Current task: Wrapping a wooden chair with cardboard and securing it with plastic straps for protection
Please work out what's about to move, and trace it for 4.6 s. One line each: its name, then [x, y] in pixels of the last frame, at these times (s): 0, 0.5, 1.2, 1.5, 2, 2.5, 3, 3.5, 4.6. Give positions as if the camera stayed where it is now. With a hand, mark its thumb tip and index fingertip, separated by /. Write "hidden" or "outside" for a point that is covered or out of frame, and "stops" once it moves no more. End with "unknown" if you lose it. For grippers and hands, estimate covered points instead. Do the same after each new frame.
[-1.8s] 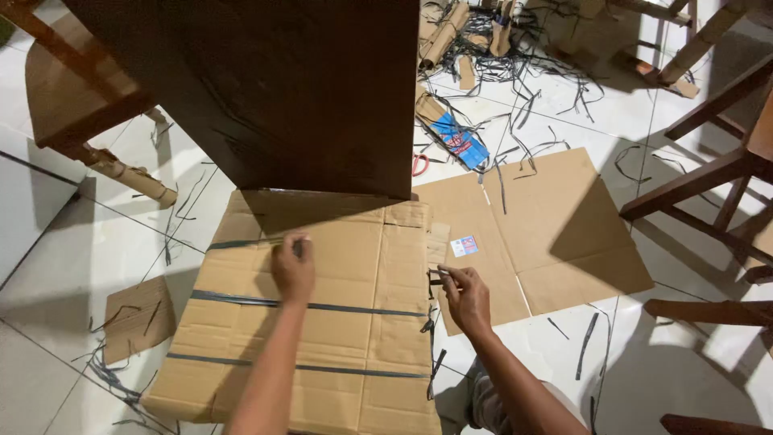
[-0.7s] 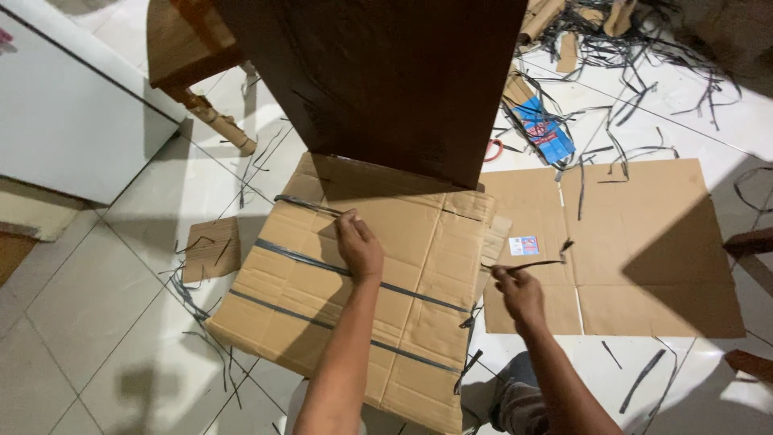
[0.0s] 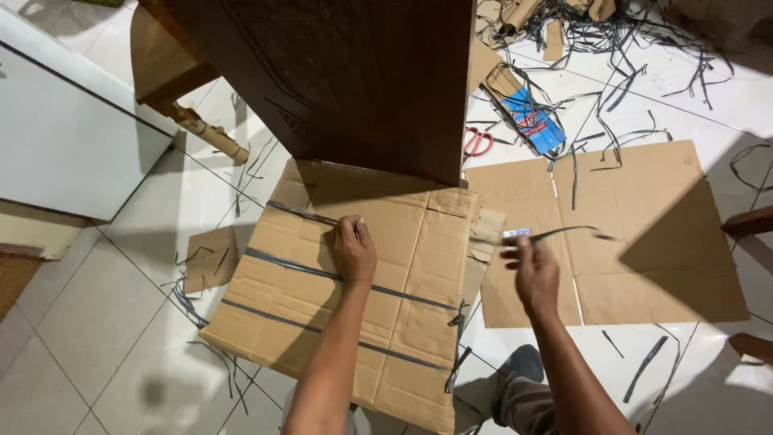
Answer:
black plastic strap: [331, 221] [353, 231] [368, 229] [367, 228] [372, 229] [370, 227] [370, 228] [370, 227] [364, 222]
left hand: [358, 220]/[358, 221] [415, 241]/[410, 244] [440, 246]/[440, 242] [440, 246]/[438, 238] [455, 245]/[451, 245] [466, 251]/[464, 250] [463, 249]/[461, 250] [454, 254]/[463, 249] [454, 244]/[459, 241]
right hand: [523, 236]/[510, 238] [478, 251]/[475, 252] [488, 248]/[482, 246] [478, 255]/[472, 245] [491, 249]/[478, 248] [481, 253]/[475, 254] [477, 269]/[469, 264] [468, 256]/[462, 245] [472, 245]/[470, 241]

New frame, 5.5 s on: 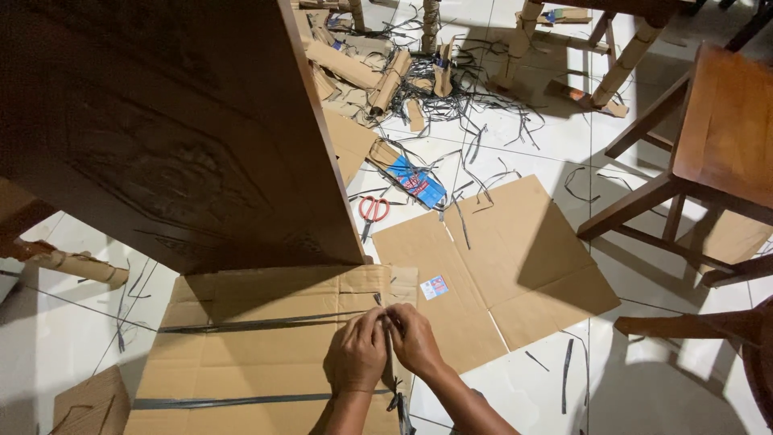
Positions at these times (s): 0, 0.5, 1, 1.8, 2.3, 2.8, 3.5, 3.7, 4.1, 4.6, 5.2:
black plastic strap: [275, 323] [276, 323] [275, 328] [282, 339] [280, 338] [279, 331] [278, 325] [276, 324] [276, 319] [277, 328] [277, 328]
left hand: [375, 321]/[381, 308] [376, 318]/[379, 314] [375, 317]/[377, 315] [400, 334]/[403, 331] [384, 318]/[382, 318] [387, 318]/[388, 322] [385, 321]/[387, 310] [382, 321]/[383, 304] [385, 324]/[385, 310] [382, 329]/[384, 310] [372, 326]/[373, 315]
right hand: [390, 321]/[384, 316] [388, 323]/[383, 316] [388, 322]/[389, 312] [404, 334]/[398, 328] [406, 326]/[408, 331] [401, 330]/[396, 329] [393, 313]/[401, 310] [392, 314]/[392, 323] [393, 319]/[388, 320] [396, 314]/[397, 319] [398, 318]/[399, 319]

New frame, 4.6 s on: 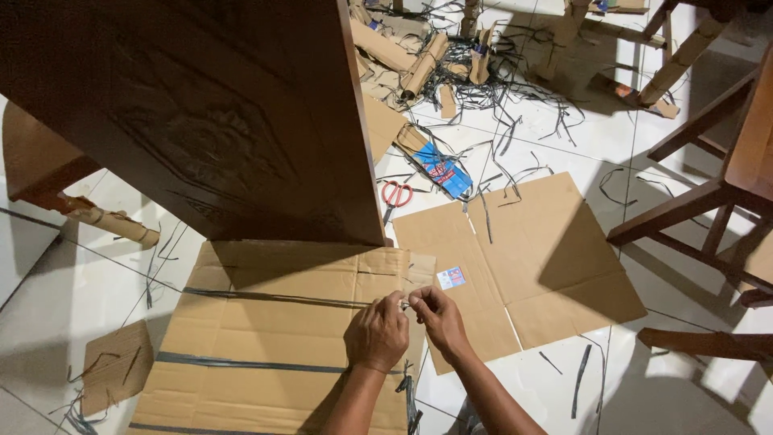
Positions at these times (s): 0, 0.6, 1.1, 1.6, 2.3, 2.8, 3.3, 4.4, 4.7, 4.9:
left hand: [397, 312]/[401, 293] [387, 308]/[389, 297] [399, 306]/[403, 299] [402, 315]/[409, 306] [399, 310]/[406, 305] [401, 313]/[407, 312] [397, 314]/[406, 311] [400, 312]/[403, 304] stops
right hand: [412, 299]/[413, 304] [414, 303]/[414, 304] [410, 306]/[410, 315] [408, 307]/[412, 319] [411, 304]/[410, 299] [409, 300]/[412, 303] [406, 301]/[412, 305] [406, 295]/[403, 297] [414, 297]/[416, 306] [408, 307]/[405, 313]

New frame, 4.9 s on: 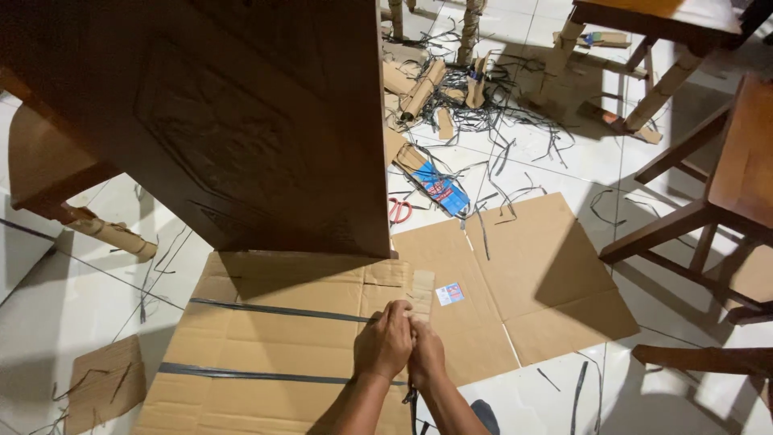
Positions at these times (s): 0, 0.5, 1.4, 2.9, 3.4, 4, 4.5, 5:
left hand: [405, 319]/[408, 311] [403, 318]/[407, 310] [403, 316]/[406, 309] [402, 322]/[378, 302] [400, 329]/[390, 311] [401, 323]/[397, 325] [401, 322]/[397, 325] [403, 321]/[407, 315]

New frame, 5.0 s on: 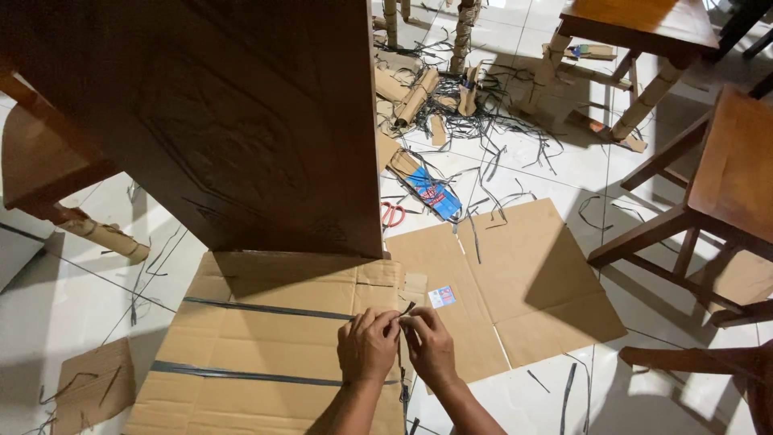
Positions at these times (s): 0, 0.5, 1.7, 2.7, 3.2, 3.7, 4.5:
left hand: [394, 320]/[398, 314] [396, 322]/[397, 318] [393, 326]/[394, 323] [396, 326]/[398, 323] [393, 323]/[392, 329] stops

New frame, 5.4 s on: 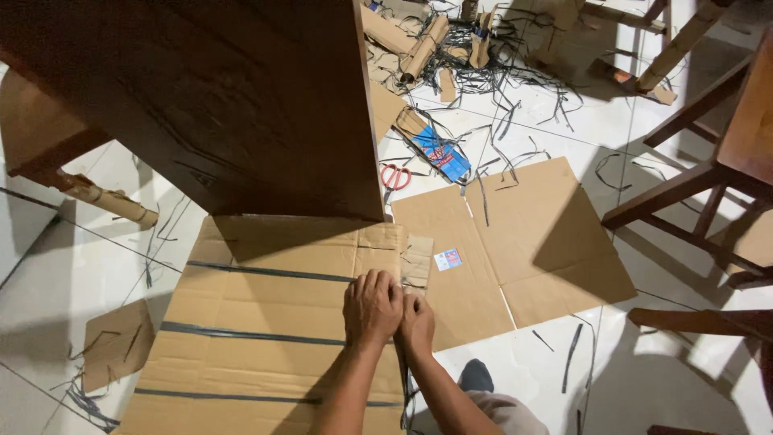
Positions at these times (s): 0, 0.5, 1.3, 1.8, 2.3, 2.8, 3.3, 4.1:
folded cardboard seat cover: [284, 332] [284, 332] [290, 329] [300, 321] [306, 319] [298, 323] [293, 304] [267, 267]
left hand: [394, 283]/[389, 287] [371, 365]/[371, 341] outside outside outside [307, 430]/[310, 428] [308, 405]/[298, 401] [273, 369]/[287, 369]
right hand: [406, 295]/[405, 312] [416, 352]/[418, 342] outside/[410, 425] [401, 423]/[412, 422] [403, 412]/[414, 416] outside/[408, 425] [397, 412]/[409, 389] [362, 372]/[374, 359]

